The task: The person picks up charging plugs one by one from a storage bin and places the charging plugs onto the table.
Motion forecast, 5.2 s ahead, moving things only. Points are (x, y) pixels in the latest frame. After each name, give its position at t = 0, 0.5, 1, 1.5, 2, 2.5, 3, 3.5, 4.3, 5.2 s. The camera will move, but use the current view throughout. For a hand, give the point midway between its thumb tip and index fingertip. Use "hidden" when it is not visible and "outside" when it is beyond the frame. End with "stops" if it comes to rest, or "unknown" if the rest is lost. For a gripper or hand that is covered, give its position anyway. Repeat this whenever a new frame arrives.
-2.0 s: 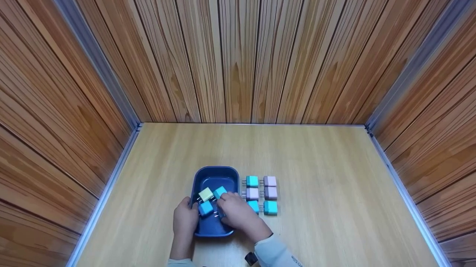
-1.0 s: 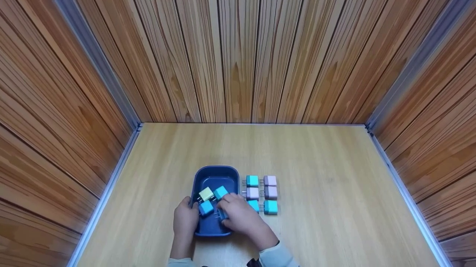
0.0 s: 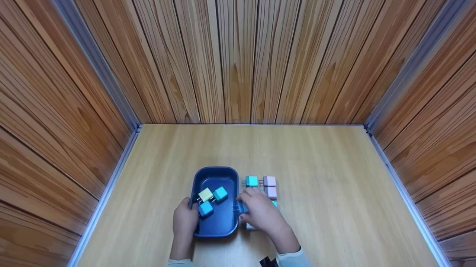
blue charging plug: (243, 208) (253, 207) (260, 209) (264, 210) (267, 213) (269, 216) (270, 219) stops
right hand: (242, 207) (251, 207) (258, 209) (262, 210) (267, 214) (270, 217) (270, 221) (269, 222) (270, 223) (265, 218)

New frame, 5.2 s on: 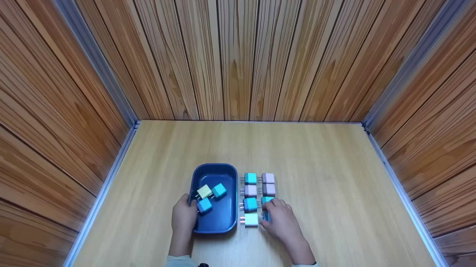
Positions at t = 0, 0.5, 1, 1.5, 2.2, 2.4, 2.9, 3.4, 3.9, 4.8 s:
blue charging plug: (205, 205) (205, 205) (205, 205) (205, 205) hidden hidden hidden hidden hidden (213, 213)
right hand: (263, 214) (252, 200) (226, 200) (205, 201) (198, 205) (199, 206) (200, 205) (200, 204) (203, 206) (214, 208)

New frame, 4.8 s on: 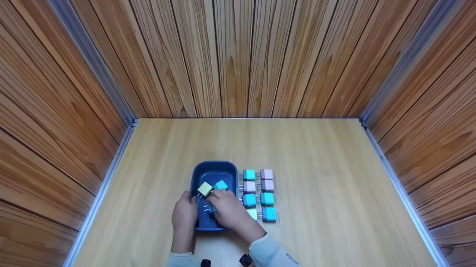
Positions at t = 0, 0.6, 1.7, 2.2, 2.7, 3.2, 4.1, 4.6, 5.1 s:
blue charging plug: (212, 209) (223, 205) (250, 190) (260, 187) (268, 184) (276, 182) (282, 184) stops
right hand: (213, 205) (221, 202) (249, 189) (260, 186) (269, 183) (278, 181) (285, 184) stops

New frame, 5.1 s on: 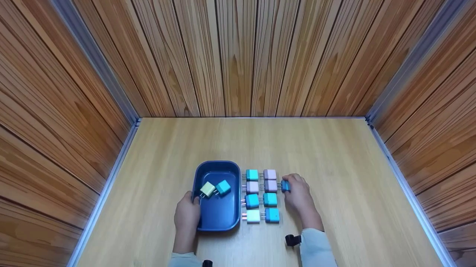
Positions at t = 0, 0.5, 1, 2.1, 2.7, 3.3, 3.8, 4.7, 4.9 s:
right hand: (288, 184) (286, 178) (270, 171) (224, 184) (221, 188) (220, 187) (219, 187) (221, 190) (222, 191)

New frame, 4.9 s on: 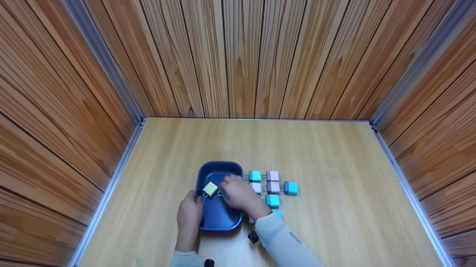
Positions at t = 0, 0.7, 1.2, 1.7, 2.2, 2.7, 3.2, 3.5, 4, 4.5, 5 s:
teal charging plug: (224, 193) (226, 195) (228, 194) (238, 193) (247, 192) (256, 191) (263, 191) (267, 191) (273, 192) (279, 193) (284, 194)
right hand: (225, 191) (225, 194) (228, 193) (237, 192) (246, 190) (255, 189) (261, 189) (265, 189) (272, 191) (278, 192) (283, 193)

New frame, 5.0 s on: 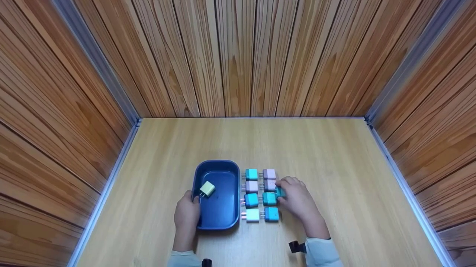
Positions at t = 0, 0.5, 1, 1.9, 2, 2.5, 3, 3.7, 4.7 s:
right hand: (280, 191) (283, 193) (286, 195) (285, 197) (285, 197) (285, 197) (285, 196) (282, 188) (240, 187)

